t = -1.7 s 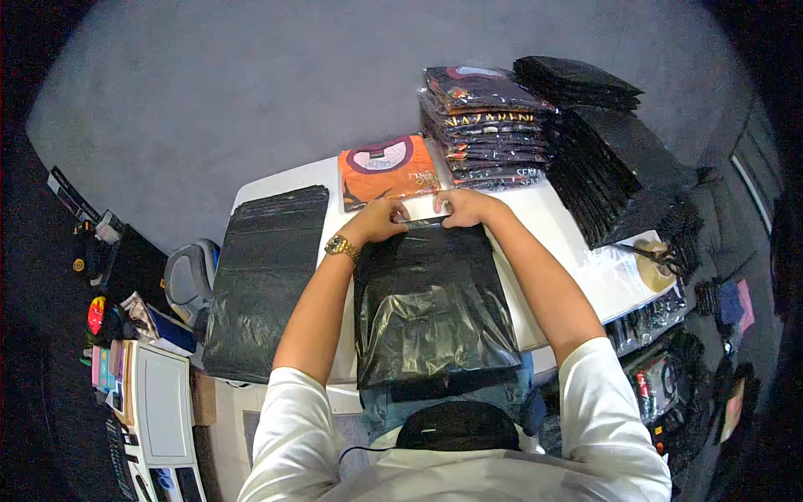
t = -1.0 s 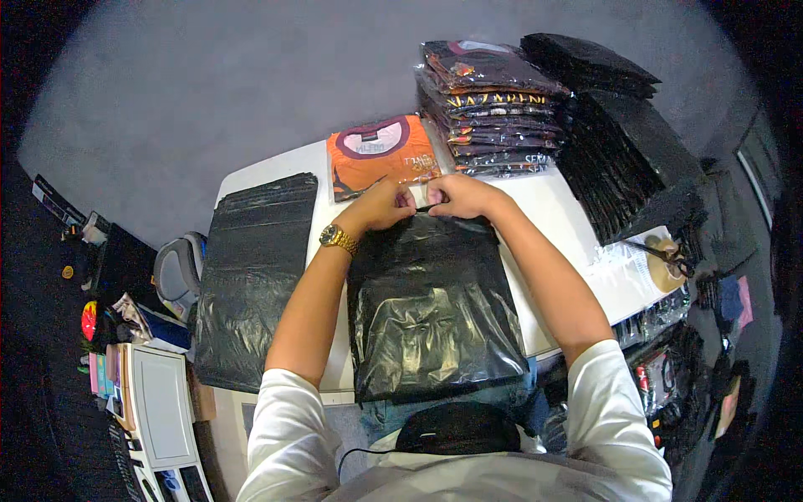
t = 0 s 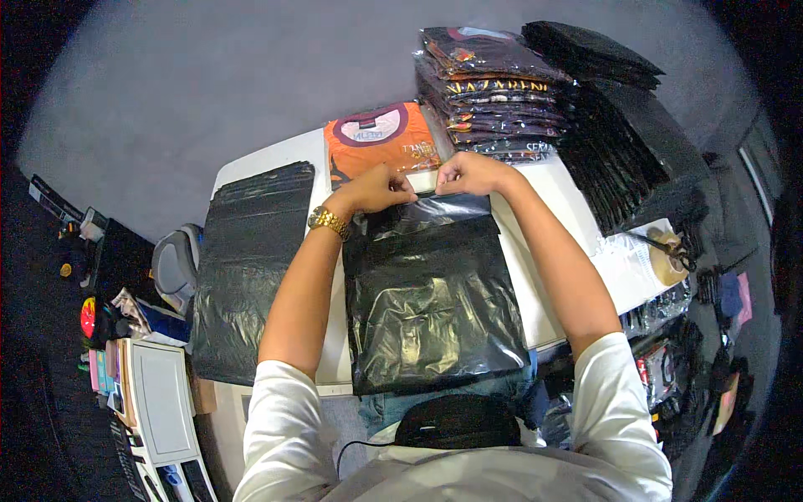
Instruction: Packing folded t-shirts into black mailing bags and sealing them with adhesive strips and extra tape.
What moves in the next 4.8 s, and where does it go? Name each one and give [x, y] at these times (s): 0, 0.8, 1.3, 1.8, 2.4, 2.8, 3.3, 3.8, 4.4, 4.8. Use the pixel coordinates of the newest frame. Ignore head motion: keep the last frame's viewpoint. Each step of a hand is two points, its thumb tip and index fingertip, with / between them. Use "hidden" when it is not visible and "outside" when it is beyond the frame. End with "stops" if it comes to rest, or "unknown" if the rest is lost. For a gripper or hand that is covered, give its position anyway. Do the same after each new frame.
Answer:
left hand: [413, 198]/[409, 198] [353, 200]/[357, 206] [358, 200]/[359, 207] [422, 185]/[414, 181] [359, 198]/[355, 199] [340, 201]/[341, 206] [346, 199]/[346, 204] [334, 205]/[336, 204] [334, 205]/[335, 208] [373, 233]/[349, 184]
right hand: [439, 194]/[442, 193] [461, 183]/[471, 194] [466, 178]/[478, 182] [465, 182]/[479, 186] [466, 178]/[478, 184] [473, 181]/[475, 183] [477, 179]/[480, 181] [491, 183]/[492, 173] [492, 186]/[490, 179] [474, 218]/[477, 162]

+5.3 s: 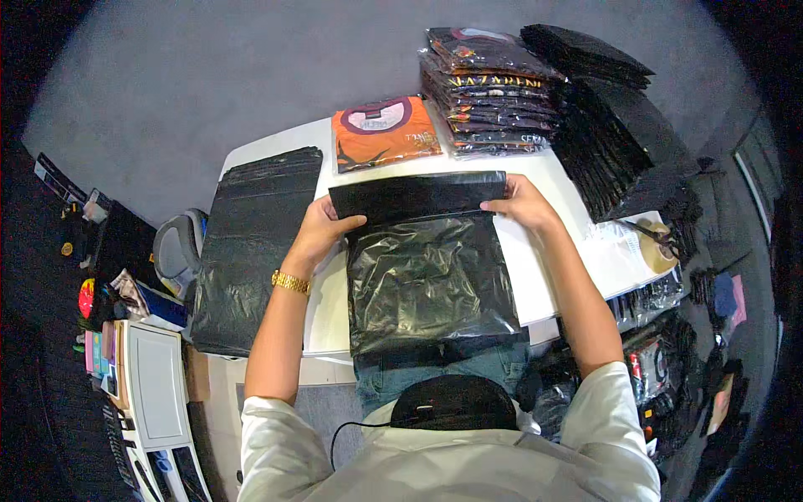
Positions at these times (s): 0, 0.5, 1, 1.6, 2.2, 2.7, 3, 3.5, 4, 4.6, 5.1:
black plastic mailing bag: [429, 266] [427, 281] [427, 284] [427, 287] [428, 289] [429, 283] [428, 282] [425, 279] [429, 282] [425, 270] [423, 250]
left hand: [363, 221]/[357, 197] [343, 277]/[354, 263] [345, 284]/[344, 277] [346, 291]/[345, 285] [380, 302]/[381, 281] [424, 311]/[418, 280] [423, 312]/[417, 284] [412, 257]/[400, 223] [395, 306]/[367, 259] [427, 326]/[411, 260] [384, 286]/[382, 260]
right hand: [480, 209]/[479, 188] [503, 241]/[492, 235] [501, 258]/[503, 254] [499, 266]/[504, 263] [502, 266]/[502, 263] [493, 262]/[485, 252] [416, 264]/[417, 226] [425, 260]/[434, 218] [464, 266]/[475, 229] [451, 294]/[456, 255] [466, 302]/[467, 264]

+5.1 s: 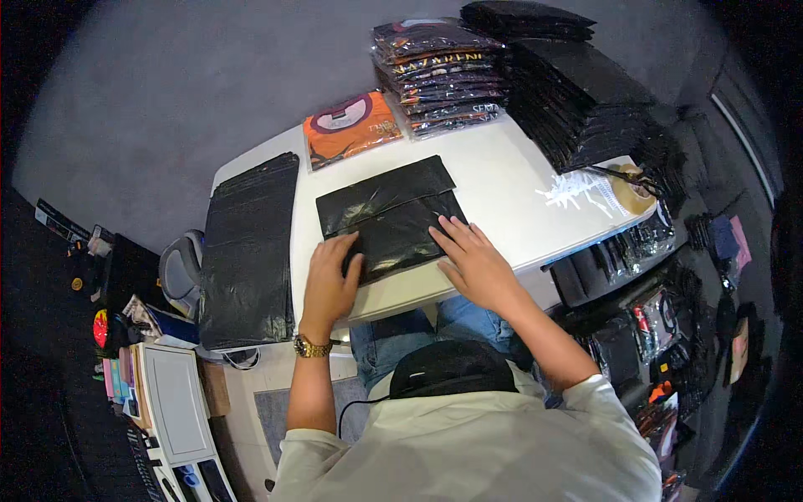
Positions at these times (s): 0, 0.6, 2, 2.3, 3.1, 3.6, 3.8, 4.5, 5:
left hand: [361, 259]/[356, 236] [345, 228]/[346, 217] [398, 204]/[393, 174] [401, 211]/[386, 180] [394, 265]/[370, 226] [361, 251]/[356, 251] [363, 243]/[355, 264] [542, 201]/[542, 189] [543, 197]/[545, 189]
right hand: [441, 264]/[436, 229] [451, 194]/[445, 180] [460, 208]/[453, 197] [401, 190]/[402, 166] [417, 237]/[417, 200] [417, 250]/[414, 215] [457, 250]/[456, 224] [559, 201]/[561, 191] [561, 199]/[561, 194]

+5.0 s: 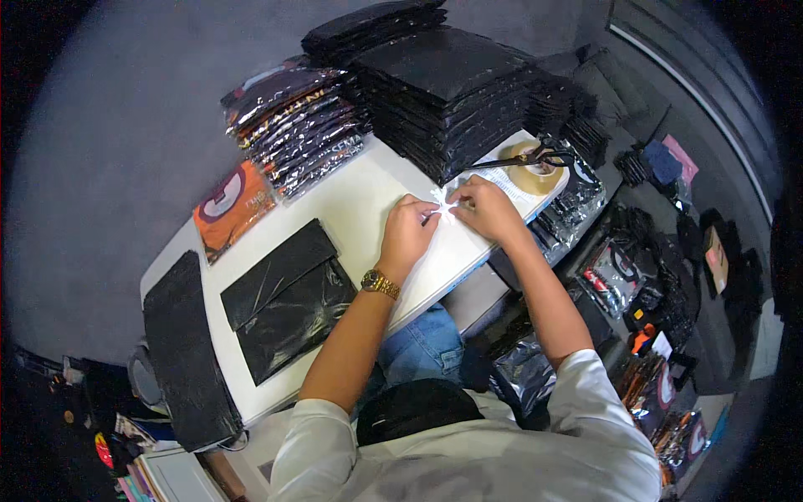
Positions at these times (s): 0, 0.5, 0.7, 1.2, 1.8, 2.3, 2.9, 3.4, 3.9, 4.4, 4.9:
small white paper label: hidden hidden hidden [444, 200] [441, 201] [422, 196] [270, 257] [286, 283] [289, 288] stops
left hand: [437, 216]/[437, 206] [430, 208]/[432, 201] [423, 204]/[428, 198] [435, 205]/[433, 200] [431, 199]/[431, 199] [417, 195]/[416, 185] [264, 262]/[257, 263] [279, 280]/[277, 279] [285, 292]/[284, 285] [277, 288]/[278, 281] [279, 294]/[280, 288]
right hand: [456, 211]/[456, 204] [461, 208]/[462, 202] [464, 204]/[466, 198] [459, 202]/[458, 196] [446, 209]/[450, 202] [426, 201]/[427, 202] [283, 259]/[280, 254] [304, 300]/[295, 292] [305, 293]/[291, 281] stops

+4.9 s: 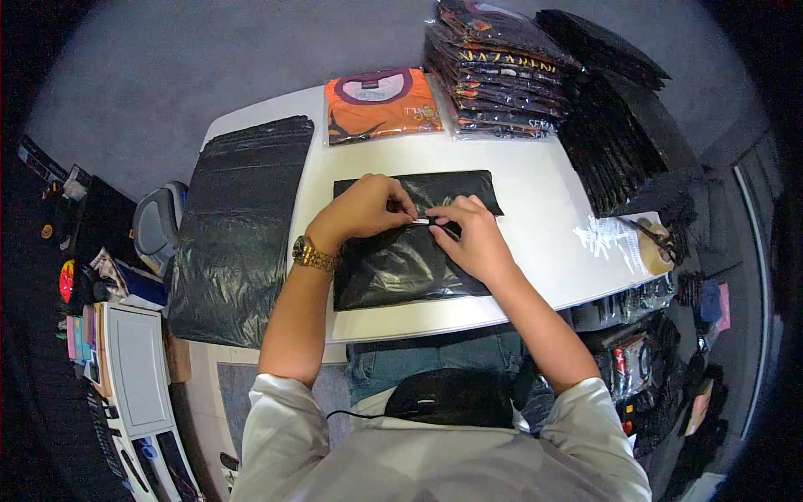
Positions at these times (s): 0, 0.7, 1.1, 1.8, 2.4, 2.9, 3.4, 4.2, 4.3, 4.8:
left hand: [405, 219]/[408, 212] [397, 225]/[399, 218] [397, 225]/[399, 219] [397, 221]/[401, 215] [401, 223]/[406, 215] [401, 224]/[404, 218] [401, 225]/[402, 219] [399, 206]/[395, 202] [394, 196]/[390, 192] [399, 217]/[396, 210]

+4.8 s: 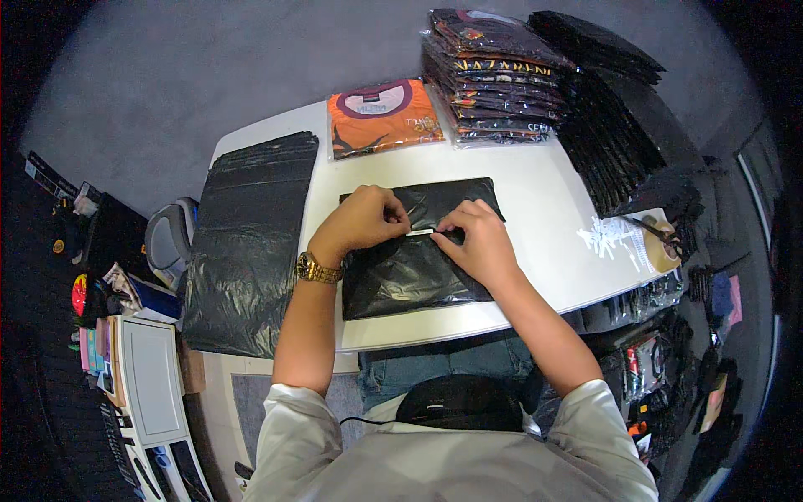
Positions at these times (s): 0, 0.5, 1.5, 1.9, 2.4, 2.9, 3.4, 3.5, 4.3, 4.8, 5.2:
piece of clear tape: hidden hidden hidden hidden hidden [626, 284] [629, 287] [628, 287] [626, 274] [588, 226] [481, 151]
left hand: [403, 227]/[400, 221] [402, 228]/[402, 223] [392, 190]/[387, 187] [354, 159]/[354, 196] [597, 285]/[592, 283] [623, 283]/[629, 273] [627, 285]/[629, 280] [626, 286]/[628, 280] [625, 270]/[623, 266] [581, 217]/[580, 220] [460, 142]/[463, 141]
right hand: [441, 236]/[447, 230] [441, 235]/[447, 230] [456, 228]/[460, 224] [523, 290]/[536, 304] [588, 325]/[599, 326] [585, 310]/[602, 303] [583, 314]/[602, 308] [583, 314]/[602, 310] [606, 310]/[627, 307] [594, 240]/[594, 222] [518, 153]/[497, 159]

